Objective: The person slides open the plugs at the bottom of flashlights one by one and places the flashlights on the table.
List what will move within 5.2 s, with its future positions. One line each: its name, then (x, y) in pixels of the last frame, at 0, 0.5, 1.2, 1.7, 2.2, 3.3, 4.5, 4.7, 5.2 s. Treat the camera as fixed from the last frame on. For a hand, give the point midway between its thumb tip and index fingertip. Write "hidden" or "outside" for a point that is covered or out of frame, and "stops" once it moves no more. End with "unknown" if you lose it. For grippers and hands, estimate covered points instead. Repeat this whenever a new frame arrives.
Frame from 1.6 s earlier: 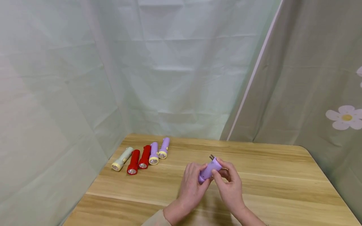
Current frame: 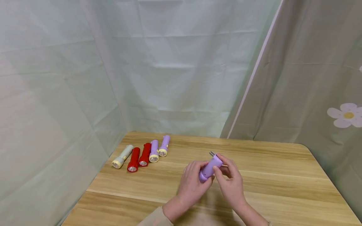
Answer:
purple flashlight with yellow rim: (209, 169) (211, 170) (217, 168) (224, 166) (232, 165) (234, 168) stops
left hand: (205, 171) (208, 171) (213, 170) (219, 168) (227, 166) (228, 166) (220, 157) (217, 152) (203, 154)
right hand: (210, 162) (211, 162) (232, 160) (240, 168) (245, 172) (246, 178) (248, 176) (248, 175) (244, 171)

